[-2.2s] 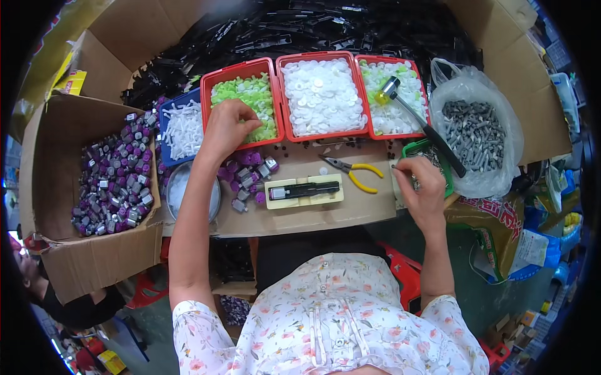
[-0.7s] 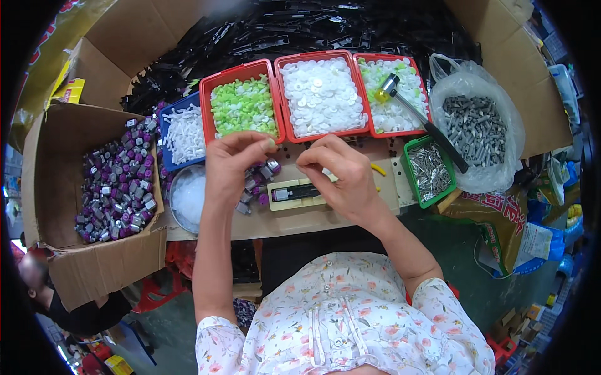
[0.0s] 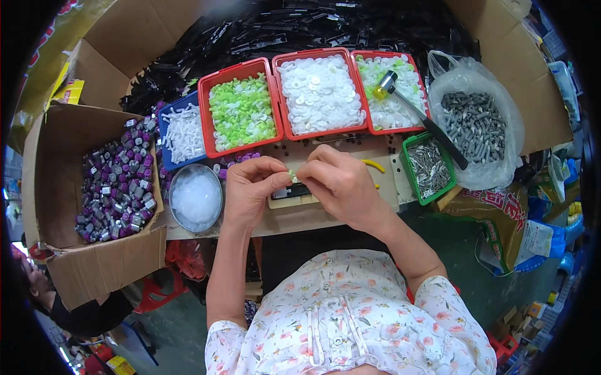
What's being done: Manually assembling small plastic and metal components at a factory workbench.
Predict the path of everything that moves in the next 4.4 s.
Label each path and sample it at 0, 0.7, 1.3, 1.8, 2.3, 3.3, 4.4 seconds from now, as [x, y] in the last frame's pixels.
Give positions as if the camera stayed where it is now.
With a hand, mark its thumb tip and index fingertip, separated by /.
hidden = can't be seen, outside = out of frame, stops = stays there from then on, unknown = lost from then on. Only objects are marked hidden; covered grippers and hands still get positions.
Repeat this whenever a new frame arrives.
small green plastic gear: [293, 177] [292, 187] stops
left hand: [284, 176]/[282, 166] [285, 190]/[285, 182] [284, 208]/[275, 193] [297, 210]/[292, 196] [300, 209]/[295, 193] [302, 140]/[300, 132] [321, 154]/[325, 149]
right hand: [307, 180]/[305, 176] [304, 193]/[303, 185] [305, 189]/[302, 182] [304, 189]/[300, 184] [305, 188]/[302, 183] [435, 164]/[436, 161] [343, 161]/[342, 154]

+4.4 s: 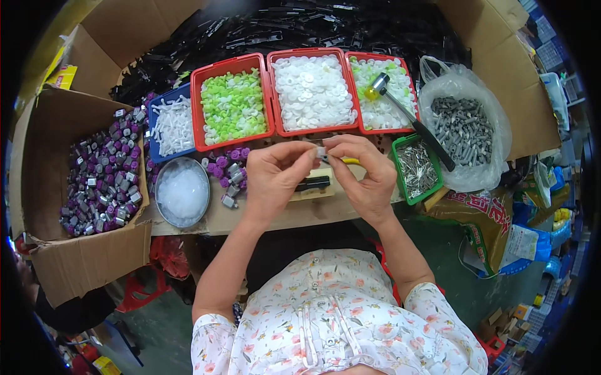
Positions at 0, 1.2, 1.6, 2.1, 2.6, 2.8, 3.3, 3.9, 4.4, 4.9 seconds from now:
small white plastic gear: [321, 152] [312, 165] [312, 166] [306, 179] [292, 186] [289, 186] hidden hidden hidden hidden
thin metal axle pin: [326, 157] [315, 173] hidden hidden hidden hidden hidden hidden hidden hidden
left hand: [312, 151]/[316, 147] [304, 169]/[307, 159] [304, 172]/[306, 165] [302, 194]/[300, 177] [285, 202]/[278, 187] [287, 205]/[284, 194] [287, 210]/[285, 199] [288, 207]/[290, 194] stops
right hand: [333, 159]/[333, 151] [323, 174]/[321, 167] [320, 176]/[318, 169] [314, 185]/[311, 178] [303, 190]/[300, 183] [301, 193]/[296, 186] [302, 201]/[296, 190] [303, 191]/[296, 186] [302, 193]/[297, 187] [317, 180]/[315, 170]

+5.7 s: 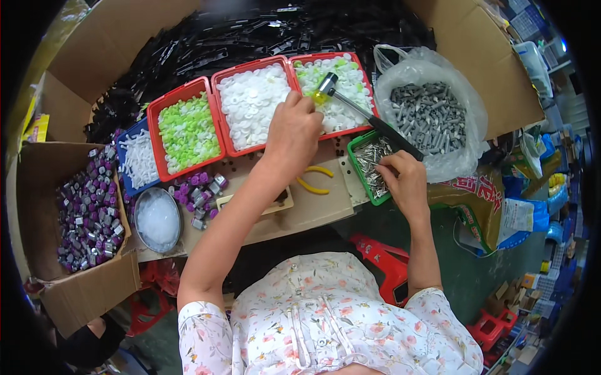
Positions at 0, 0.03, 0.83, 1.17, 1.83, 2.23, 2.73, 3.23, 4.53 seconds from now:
round white plastic gear: hidden hidden [301, 164] [300, 173] [295, 180] [283, 192] [278, 196] [261, 198] hidden
thin metal axle pin: hidden hidden [309, 167] [304, 175] [292, 189] [285, 196] [278, 199] hidden hidden
left hand: [319, 129]/[319, 123] [318, 125]/[319, 120] [294, 158]/[300, 158] [292, 168]/[299, 167] [286, 176]/[291, 172] [290, 205]/[285, 180] [286, 207]/[279, 183] [255, 220]/[242, 203] [264, 217]/[261, 207]
right hand: [383, 166]/[387, 163] [382, 166]/[387, 164] [315, 170]/[318, 165] [309, 177]/[312, 172] [299, 187]/[301, 178] [295, 194]/[293, 186] [291, 199]/[288, 191] [271, 199]/[266, 194] [277, 209]/[263, 199]

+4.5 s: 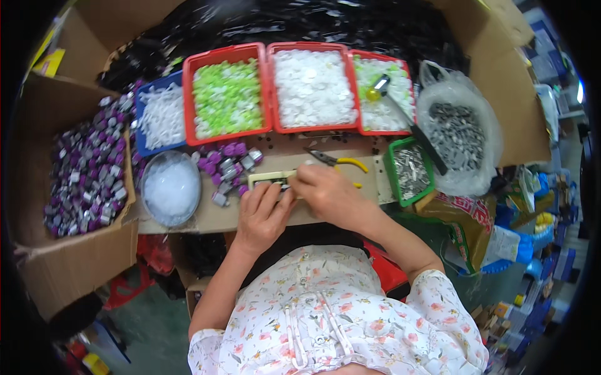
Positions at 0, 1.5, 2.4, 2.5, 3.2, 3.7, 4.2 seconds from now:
white plastic rod: hidden hidden [167, 93] [162, 97] [151, 177] [170, 203] [169, 200]
gray plastic sleeve: hidden hidden hidden hidden hidden [446, 112] [340, 156]
left hand: [287, 203]/[290, 192] [171, 110]/[169, 106] [157, 81]/[160, 84] [149, 83]/[154, 87] [146, 185]/[146, 175] [168, 206]/[166, 201] [167, 203]/[164, 197]
right hand: [305, 196]/[293, 184] [436, 127]/[435, 119] [435, 124]/[441, 117] [435, 122]/[440, 117] [447, 117]/[450, 112] [445, 114]/[449, 107] [342, 161]/[340, 146]

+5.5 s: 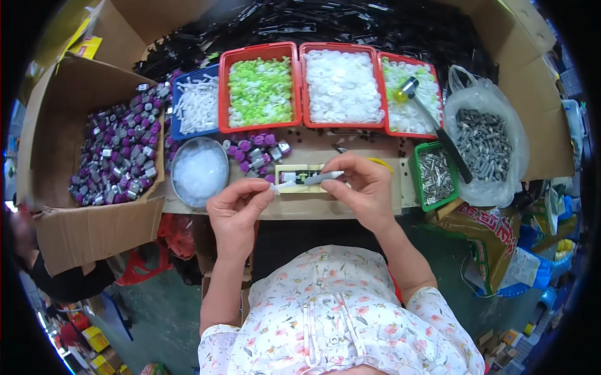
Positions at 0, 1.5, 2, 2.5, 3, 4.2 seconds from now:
white plastic rod: [283, 186] [312, 181] [318, 178] [320, 175] [321, 176] hidden
gray plastic sleeve: [323, 177] [330, 181] [337, 176] stops
left hand: [270, 193]/[265, 185] [301, 184]/[302, 176] [310, 192]/[311, 177] [315, 196]/[316, 182] [317, 197]/[316, 182] [318, 183]/[324, 172]
right hand: [323, 186]/[323, 170] [334, 198]/[336, 175] [355, 189]/[353, 172] [348, 190]/[347, 174] [349, 190]/[346, 174] [350, 187]/[352, 172]

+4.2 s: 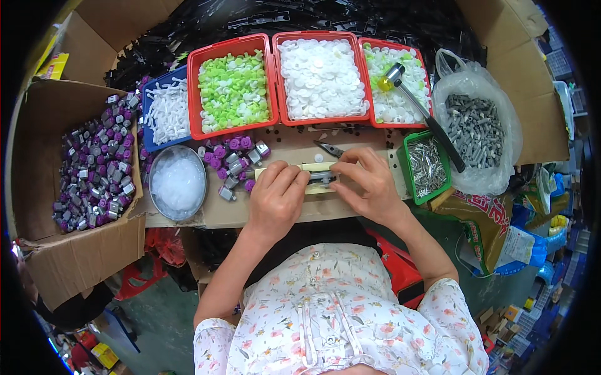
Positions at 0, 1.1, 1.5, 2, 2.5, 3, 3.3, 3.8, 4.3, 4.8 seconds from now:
black plastic housing cover: hidden hidden hidden hidden [240, 127] [309, 166] [305, 175] [296, 178] [290, 178] [306, 177]
left hand: [301, 184]/[306, 172] [300, 186]/[302, 175] [290, 185]/[291, 174] [288, 183]/[290, 174] [223, 132]/[243, 108] [281, 178]/[285, 154] [266, 179]/[263, 152] [250, 186]/[246, 168] [275, 189]/[273, 174] [294, 191]/[295, 174]
right hand: [335, 186]/[336, 169] [314, 18]/[315, 11] [308, 12]/[312, 8] [321, 9]/[321, 4] [256, 126]/[260, 126] [318, 181]/[311, 154] [316, 186]/[311, 165] [302, 188]/[296, 171] [299, 190]/[291, 173] [415, 126]/[420, 110]

